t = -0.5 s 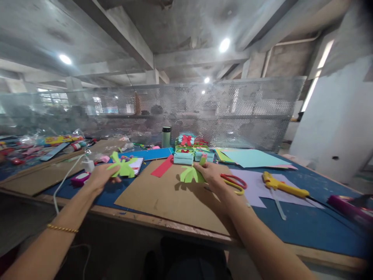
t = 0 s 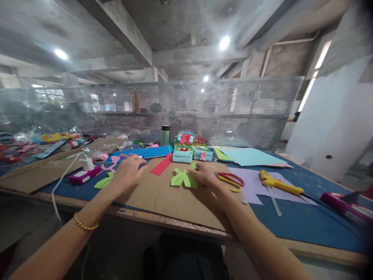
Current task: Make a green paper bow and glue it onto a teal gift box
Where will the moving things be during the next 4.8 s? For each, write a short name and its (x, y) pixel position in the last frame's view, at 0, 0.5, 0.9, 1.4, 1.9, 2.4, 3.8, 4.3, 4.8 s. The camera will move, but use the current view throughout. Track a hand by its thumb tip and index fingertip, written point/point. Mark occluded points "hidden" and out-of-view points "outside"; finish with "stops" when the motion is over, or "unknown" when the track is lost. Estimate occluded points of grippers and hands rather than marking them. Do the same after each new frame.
yellow hot glue gun: (278, 184) (278, 184) (278, 184) (278, 184) (278, 184) (269, 181) (207, 171) hidden hidden
left hand: (146, 166)/(146, 165) (187, 200)/(190, 193) (197, 211)/(197, 200) (193, 161)/(195, 167) (184, 164)/(185, 165) (178, 157)/(179, 162) (173, 158)/(172, 166) (178, 173)/(176, 180) (178, 174)/(176, 180)
right hand: (190, 168)/(193, 170) (242, 178)/(240, 182) (230, 181)/(227, 185) (255, 165)/(251, 168) (292, 179)/(289, 184) (274, 186)/(276, 189) (209, 176)/(206, 181) unknown

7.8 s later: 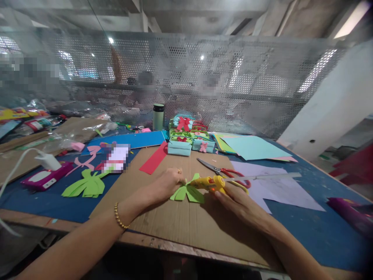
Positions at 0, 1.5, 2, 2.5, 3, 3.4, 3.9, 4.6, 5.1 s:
yellow hot glue gun: (212, 183) (212, 181) (210, 182) (210, 182) (209, 183) (214, 182) (213, 181) (228, 169) (238, 166)
left hand: (185, 184)/(183, 192) (179, 180)/(182, 189) (179, 180)/(180, 190) (179, 180)/(179, 191) (178, 180)/(179, 191) (179, 173)/(185, 179) (186, 170)/(187, 170) (188, 172)/(188, 173) (203, 164)/(199, 162)
right hand: (215, 190)/(212, 194) (215, 189)/(214, 195) (213, 189)/(213, 195) (213, 189)/(211, 194) (213, 189)/(211, 194) (217, 189)/(213, 193) (217, 188)/(214, 194) (232, 177)/(228, 186) (243, 174)/(235, 185)

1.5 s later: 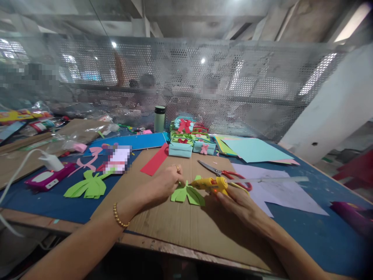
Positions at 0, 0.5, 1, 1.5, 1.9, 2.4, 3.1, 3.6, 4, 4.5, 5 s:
yellow hot glue gun: (213, 184) (211, 184) (211, 185) (210, 185) (215, 184) (214, 183) (229, 172) (239, 168) (243, 168) (229, 175) (229, 174)
single green paper bow cutout: (187, 192) (187, 192) (187, 193) (187, 193) (187, 192) (187, 190) (190, 194) (190, 194) (194, 175) (194, 183) (193, 185)
left hand: (180, 182)/(182, 191) (179, 182)/(181, 192) (180, 182)/(180, 193) (179, 182)/(180, 193) (180, 175)/(186, 181) (187, 172)/(188, 172) (189, 174)/(189, 175) (204, 166)/(200, 164) (204, 146)/(202, 147) (190, 157)/(190, 158) (190, 171)/(188, 168)
right hand: (216, 191)/(215, 198) (214, 191)/(214, 198) (214, 191)/(212, 196) (214, 191)/(212, 197) (218, 192)/(214, 195) (218, 190)/(215, 196) (233, 179)/(229, 189) (244, 177)/(236, 187) (246, 176)/(237, 186) (231, 182)/(229, 191) (232, 182)/(227, 188)

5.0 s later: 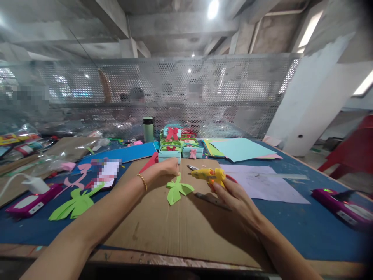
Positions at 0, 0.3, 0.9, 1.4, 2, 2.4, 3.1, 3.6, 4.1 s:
yellow hot glue gun: (211, 175) (210, 176) (209, 177) (201, 184) (199, 187) stops
single green paper bow cutout: (178, 190) (178, 190) (178, 193) (177, 196) stops
left hand: (179, 177)/(177, 174) (177, 177)/(177, 174) (178, 182)/(178, 177) (174, 182)/(180, 182) (176, 181)/(178, 189) (175, 183)/(177, 190) (174, 184)/(180, 189) stops
right hand: (213, 183)/(211, 189) (212, 183)/(210, 190) (211, 183)/(209, 191) (203, 191)/(212, 202) (201, 194)/(210, 204) (199, 194)/(208, 206) stops

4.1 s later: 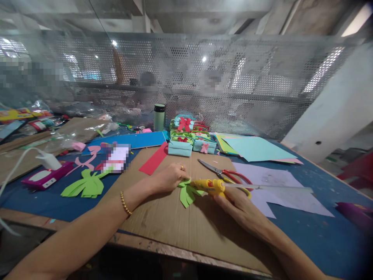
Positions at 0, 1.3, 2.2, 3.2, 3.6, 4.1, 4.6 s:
yellow hot glue gun: (211, 186) (217, 184) (212, 186) (211, 185) (220, 180) (202, 176) (199, 180)
single green paper bow cutout: (189, 191) (190, 191) hidden (189, 191) (187, 187) (178, 187) (177, 188)
right hand: (214, 193)/(219, 204) (219, 191)/(222, 202) (214, 194)/(219, 205) (214, 193)/(219, 205) (222, 189)/(220, 195) (204, 183)/(202, 188) (201, 186)/(202, 194)

